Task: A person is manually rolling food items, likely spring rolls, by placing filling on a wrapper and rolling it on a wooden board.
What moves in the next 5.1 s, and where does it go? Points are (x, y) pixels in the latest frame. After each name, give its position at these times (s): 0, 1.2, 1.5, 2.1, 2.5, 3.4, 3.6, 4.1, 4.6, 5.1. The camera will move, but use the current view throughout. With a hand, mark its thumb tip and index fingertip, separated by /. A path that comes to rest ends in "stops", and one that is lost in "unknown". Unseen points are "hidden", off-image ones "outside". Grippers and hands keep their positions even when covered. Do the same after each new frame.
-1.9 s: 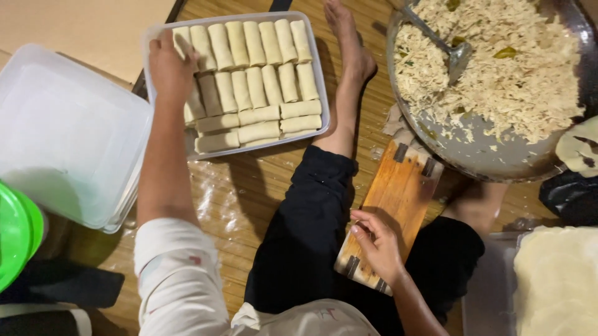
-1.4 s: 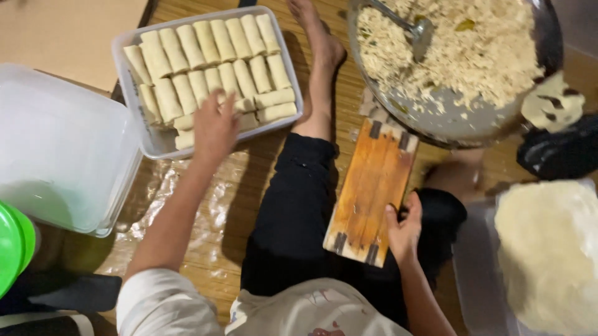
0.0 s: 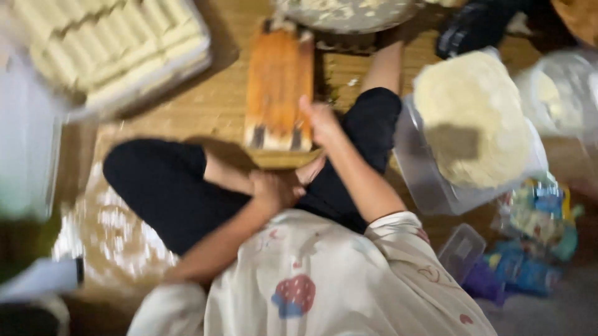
hinged wooden board: (280, 89) (261, 107) (258, 107) (258, 102) (257, 105) (252, 110) (253, 108) (284, 107) (272, 109) (272, 109)
round spring roll wrapper: hidden (470, 111) (470, 107) (463, 105) (463, 103) (526, 129) (547, 132) outside (302, 41) (260, 149)
left hand: (302, 189)/(278, 188) (240, 136)/(240, 135) (239, 136)/(238, 134) (238, 132)/(236, 129) (240, 133)/(236, 127) (235, 141)/(232, 141) (237, 135)/(231, 132) (270, 128)/(265, 101) (306, 70)/(299, 39) (243, 113)/(251, 114)
right hand: (304, 98)/(301, 112) (487, 143)/(492, 143) (489, 139)/(493, 140) (485, 139)/(491, 138) (503, 121)/(503, 120) (563, 128)/(562, 135) outside outside (331, 43)/(331, 39) (285, 102)/(280, 100)

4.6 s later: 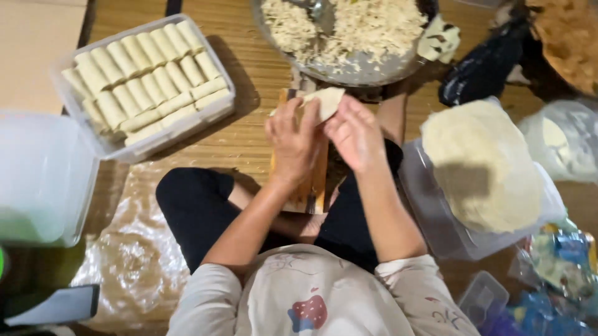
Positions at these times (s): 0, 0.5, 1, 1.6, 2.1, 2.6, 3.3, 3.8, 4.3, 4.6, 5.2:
hinged wooden board: (301, 163) (301, 163) (301, 163) (301, 163) (301, 163) (301, 163) (294, 155) (294, 152) (295, 153) (296, 155) (303, 145)
round spring roll wrapper: (320, 103) (284, 185) (285, 179) (303, 173) (311, 111) (301, 149) (297, 153) (298, 152) (297, 152) (297, 153) (303, 139)
left hand: (323, 123)/(317, 102) (273, 155)/(278, 157) (274, 179)/(273, 170) (278, 170)/(289, 161) (281, 117)/(300, 107) (285, 170)/(292, 153) (267, 156)/(262, 156) (293, 121)/(291, 114) (297, 113)/(290, 109) (296, 105)/(283, 99) (288, 121)/(282, 109)
right hand: (341, 104)/(341, 101) (306, 147)/(302, 146) (315, 189)/(320, 172) (329, 169)/(320, 163) (332, 131)/(329, 122) (319, 174)/(316, 165) (325, 166)/(327, 162) (309, 127)/(329, 93) (307, 124)/(333, 94) (306, 117)/(336, 93) (334, 65)/(332, 61)

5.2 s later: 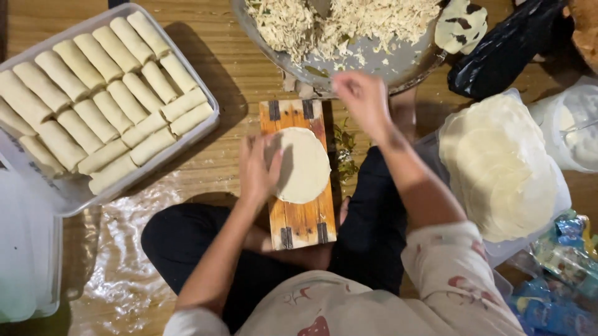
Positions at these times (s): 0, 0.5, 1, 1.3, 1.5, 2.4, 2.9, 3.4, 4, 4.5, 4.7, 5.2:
left hand: (282, 151)/(274, 138) (264, 156)/(261, 146) (263, 159)/(257, 149) (263, 158)/(258, 148) (263, 158)/(257, 148) (265, 159)/(260, 150) (266, 160)/(261, 152) (261, 162)/(255, 154) (264, 187)/(262, 181) (284, 189)/(281, 184) (283, 191)/(278, 185) (286, 198)/(281, 170)
right hand: (334, 85)/(332, 81) (301, 55)/(310, 56) (310, 57)/(310, 58) (317, 49)/(317, 48) (311, 57)/(314, 51) (352, 49)/(346, 45) (347, 66)/(341, 60) (346, 56)/(343, 51) (288, 188)/(277, 186) (294, 184)/(295, 179) (300, 184)/(299, 179) (299, 185)/(294, 174)

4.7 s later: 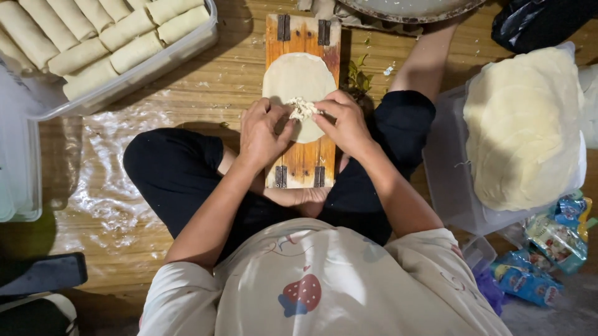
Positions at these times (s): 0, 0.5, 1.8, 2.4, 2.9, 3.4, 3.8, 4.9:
left hand: (295, 123)/(290, 115) (298, 131)/(295, 97) (296, 137)/(298, 138) (294, 127)/(290, 118) (293, 119)/(294, 116) (295, 115)/(295, 104) (312, 137)/(315, 114) (297, 129)/(309, 105)
right hand: (316, 117)/(316, 111) (315, 118)/(310, 104) (317, 118)/(316, 112) (316, 117)/(316, 115) (316, 116)/(316, 109) (314, 117)/(318, 109) (320, 117)/(320, 112) (297, 166)/(327, 133)

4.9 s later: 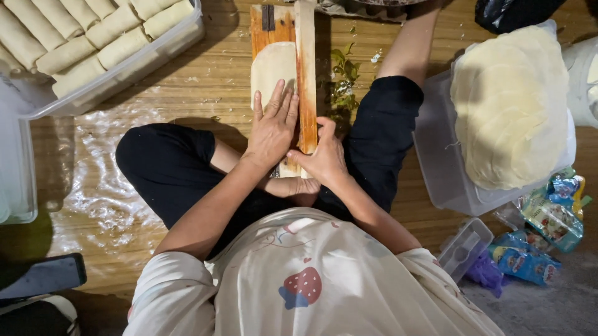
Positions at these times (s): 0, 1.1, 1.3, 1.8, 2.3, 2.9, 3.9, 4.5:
round spring roll wrapper: (278, 78) (273, 76) (270, 75) (282, 80) (281, 79) (290, 80) (295, 74) (297, 68)
left hand: (288, 118)/(298, 93) (253, 105)/(249, 105) (254, 100)/(248, 103) (277, 110)/(274, 104) (285, 111)/(274, 89) (289, 120)/(287, 102) (284, 84)/(282, 75) (283, 81)/(289, 54)
right hand: (290, 155)/(319, 120) (260, 109)/(261, 109) (261, 109)/(263, 109) (274, 76)/(274, 57) (277, 63)/(281, 48) (298, 118)/(301, 102) (310, 90)/(304, 81) (311, 78)/(305, 61)

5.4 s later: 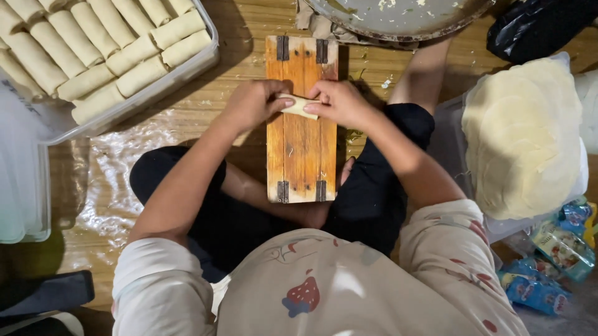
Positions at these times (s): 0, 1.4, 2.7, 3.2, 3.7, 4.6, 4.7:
round spring roll wrapper: (299, 106) (252, 115) hidden hidden hidden hidden hidden
round spring roll wrapper: hidden hidden hidden (514, 132) (514, 145) (539, 174) (552, 188)
left hand: (290, 106)/(286, 99) (259, 119)/(249, 108) unknown
right hand: (308, 112)/(310, 98) (259, 121)/(262, 111) (319, 145)/(314, 141) (537, 144)/(540, 150) (538, 162)/(541, 166) (581, 208)/(588, 207) (590, 220)/outside

